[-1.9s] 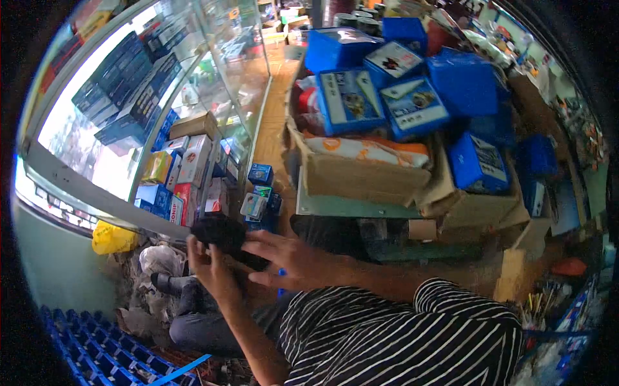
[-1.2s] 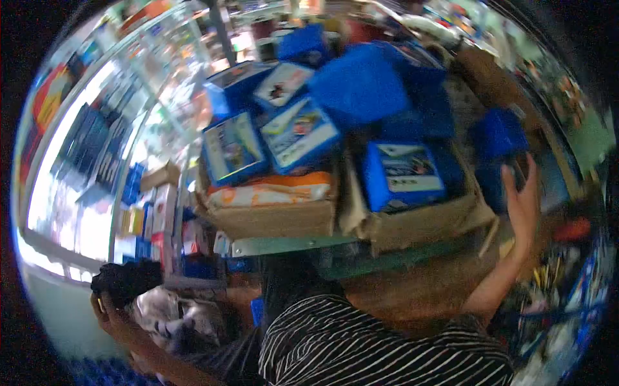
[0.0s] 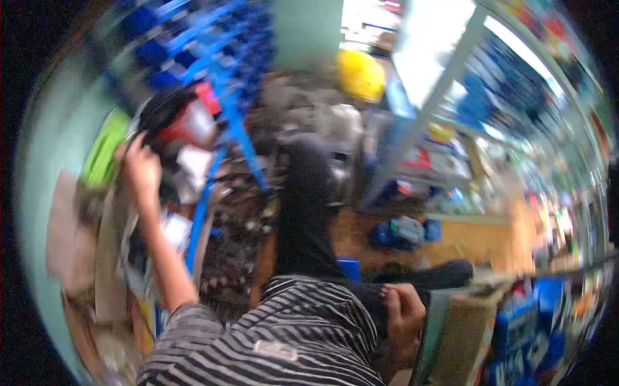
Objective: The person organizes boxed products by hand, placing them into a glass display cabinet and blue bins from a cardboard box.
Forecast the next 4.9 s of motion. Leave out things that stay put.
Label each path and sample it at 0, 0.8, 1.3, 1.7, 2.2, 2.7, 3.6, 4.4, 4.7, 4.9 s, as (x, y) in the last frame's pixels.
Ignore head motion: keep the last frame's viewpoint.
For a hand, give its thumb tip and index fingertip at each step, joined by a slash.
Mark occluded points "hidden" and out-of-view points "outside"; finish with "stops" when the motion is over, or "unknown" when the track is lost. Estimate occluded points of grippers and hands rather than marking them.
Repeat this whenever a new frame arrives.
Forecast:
black strap bundle: (162, 111) (204, 91) hidden hidden hidden hidden hidden hidden hidden hidden
clear H9 case with light blue label: (407, 230) (407, 230) (408, 228) (411, 208) (390, 198) (415, 220) (407, 227) (424, 153) stops
blue headlamp box: hidden hidden hidden (430, 224) (430, 224) (430, 224) (421, 229) (458, 160) (455, 152) (455, 152)
left hand: (150, 149)/(146, 132) (378, 185)/(380, 179) (398, 198)/(402, 193) (402, 208)/(425, 186) (394, 203)/(404, 181) (412, 228)/(413, 205) (405, 228)/(415, 209) (431, 169)/(437, 148) (411, 202)/(422, 197) (401, 200)/(406, 196)
right hand: (393, 291)/(389, 288) (397, 225)/(418, 230) (399, 226)/(423, 226) (415, 207)/(417, 218) (392, 219)/(393, 220) (397, 262)/(397, 262) (414, 239)/(431, 229) (448, 164)/(467, 160) (454, 176)/(466, 182) (418, 223)/(429, 230)

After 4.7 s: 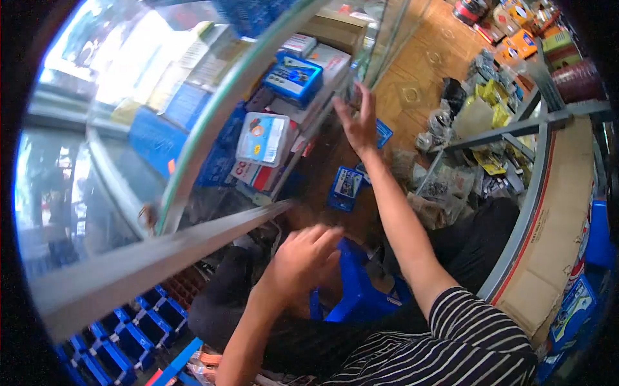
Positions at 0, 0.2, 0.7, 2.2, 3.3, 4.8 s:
blue headlamp box: hidden (370, 164) (367, 150) (386, 143) (328, 54) (328, 54)
translucent headlamp case: hidden hidden hidden (362, 158) (362, 172) (93, 87)
left hand: (334, 255)/(337, 224) (321, 251)/(318, 228) (324, 247)/(321, 226) (328, 252)/(326, 229) (321, 255)/(318, 234) (325, 252)/(332, 232)
right hand: (333, 102)/(357, 81) (357, 163)/(375, 150) (356, 154)/(381, 134) (372, 146)/(400, 132) (371, 186)/(375, 165) unknown

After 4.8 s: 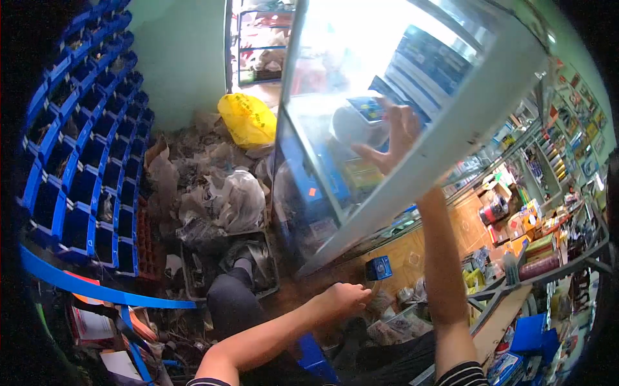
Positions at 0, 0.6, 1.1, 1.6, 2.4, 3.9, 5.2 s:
translucent headlamp case: (360, 121) (357, 91) (368, 93) stops
translucent headlamp case with blue and orange label: hidden hidden hidden hidden (380, 266) (475, 218) (327, 92)
blue box with orange swoosh label: (378, 268) (378, 268) (378, 268) (378, 268) (352, 266) (351, 276) (351, 276)
left hand: (355, 301)/(367, 292) (348, 304)/(349, 298) (348, 309)/(349, 300) (348, 312)/(350, 299) (347, 310)/(350, 297) (339, 314)/(347, 304) (346, 302)/(345, 299)
right hand: (359, 144)/(377, 100) (349, 103)/(356, 74) (430, 252)/(434, 253) (358, 309)/(368, 306) (355, 277)/(367, 262) (471, 239)/(480, 228) (318, 104)/(325, 70)

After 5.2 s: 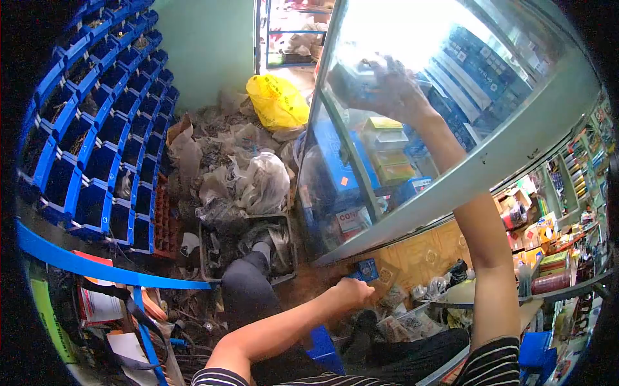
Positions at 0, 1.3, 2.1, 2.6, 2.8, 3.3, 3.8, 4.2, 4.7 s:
translucent headlamp case with blue and orange label: (368, 82) (357, 75) (360, 83) (362, 88) (359, 84) stops
blue box with orange swoosh label: (353, 285) (353, 285) (353, 285) (353, 285) (353, 285) (353, 285) (357, 278) (408, 272) (448, 274)
left hand: (364, 297)/(363, 294) (358, 296)/(355, 296) (361, 295)/(363, 286) (355, 295)/(355, 289) (358, 292)/(363, 286) (366, 293)/(369, 283) (371, 287)/(372, 277) (406, 256)/(410, 261) (430, 308)/(453, 270)
right hand: (358, 93)/(367, 59) (356, 87)/(352, 56) (384, 90)/(397, 67) (382, 92)/(385, 69) (406, 92)/(428, 73) (359, 299)/(373, 306) (359, 280)/(377, 270) (416, 301)/(442, 257) (474, 282)/(460, 264)

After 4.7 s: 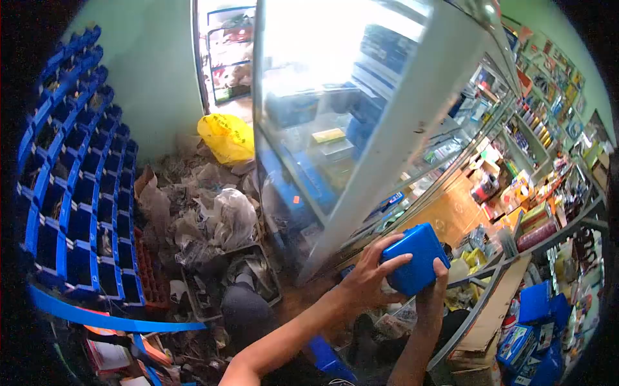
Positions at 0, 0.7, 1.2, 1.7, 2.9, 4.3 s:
blue box with orange swoosh label: (415, 260) (335, 68) (329, 68) (340, 70) stops
blue box with dark label: hidden hidden hidden (371, 284) (374, 274) (324, 66)
left hand: (404, 294)/(409, 253) (359, 286)/(364, 251) (358, 293)/(365, 262) (347, 287)/(346, 279) (353, 290)/(356, 280) (351, 301)/(346, 293)
right hand: (440, 260)/(426, 247) (321, 69)/(345, 50) (333, 65)/(352, 50) (368, 299)/(376, 300) (374, 291)/(364, 288) (313, 76)/(316, 52)

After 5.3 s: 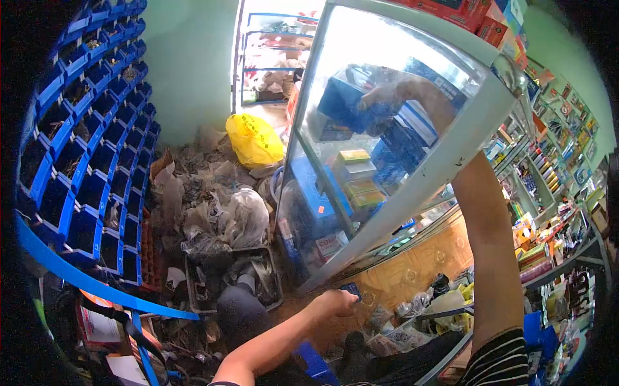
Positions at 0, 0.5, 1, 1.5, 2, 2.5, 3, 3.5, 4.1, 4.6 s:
blue box with orange swoosh label: (343, 101) (349, 103) (332, 92) (335, 86) stops
blue box with orange swoosh label: (350, 290) (350, 290) (350, 290) (350, 290) (350, 290) (350, 290) (349, 290) (408, 276) (398, 217) (378, 140)
blue box with dark label: (382, 116) (382, 116) (373, 105) (363, 95) hidden hidden hidden hidden hidden (371, 99)
left hand: (349, 310)/(349, 303) (347, 308)/(348, 305) (350, 307)/(353, 303) (347, 310)/(347, 306) (342, 307)/(346, 301) (346, 298)/(348, 287) (349, 293)/(345, 279) (350, 302)/(352, 291) (334, 296)/(330, 286) (346, 300)/(337, 292)
right hand: (368, 104)/(366, 92) (342, 83)/(345, 74) (334, 91)/(344, 73) (373, 89)/(372, 74) (432, 257)/(430, 257) (351, 305)/(367, 298) (349, 297)/(360, 288) (416, 285)/(416, 282) (406, 178)/(403, 144) (397, 145)/(394, 127)

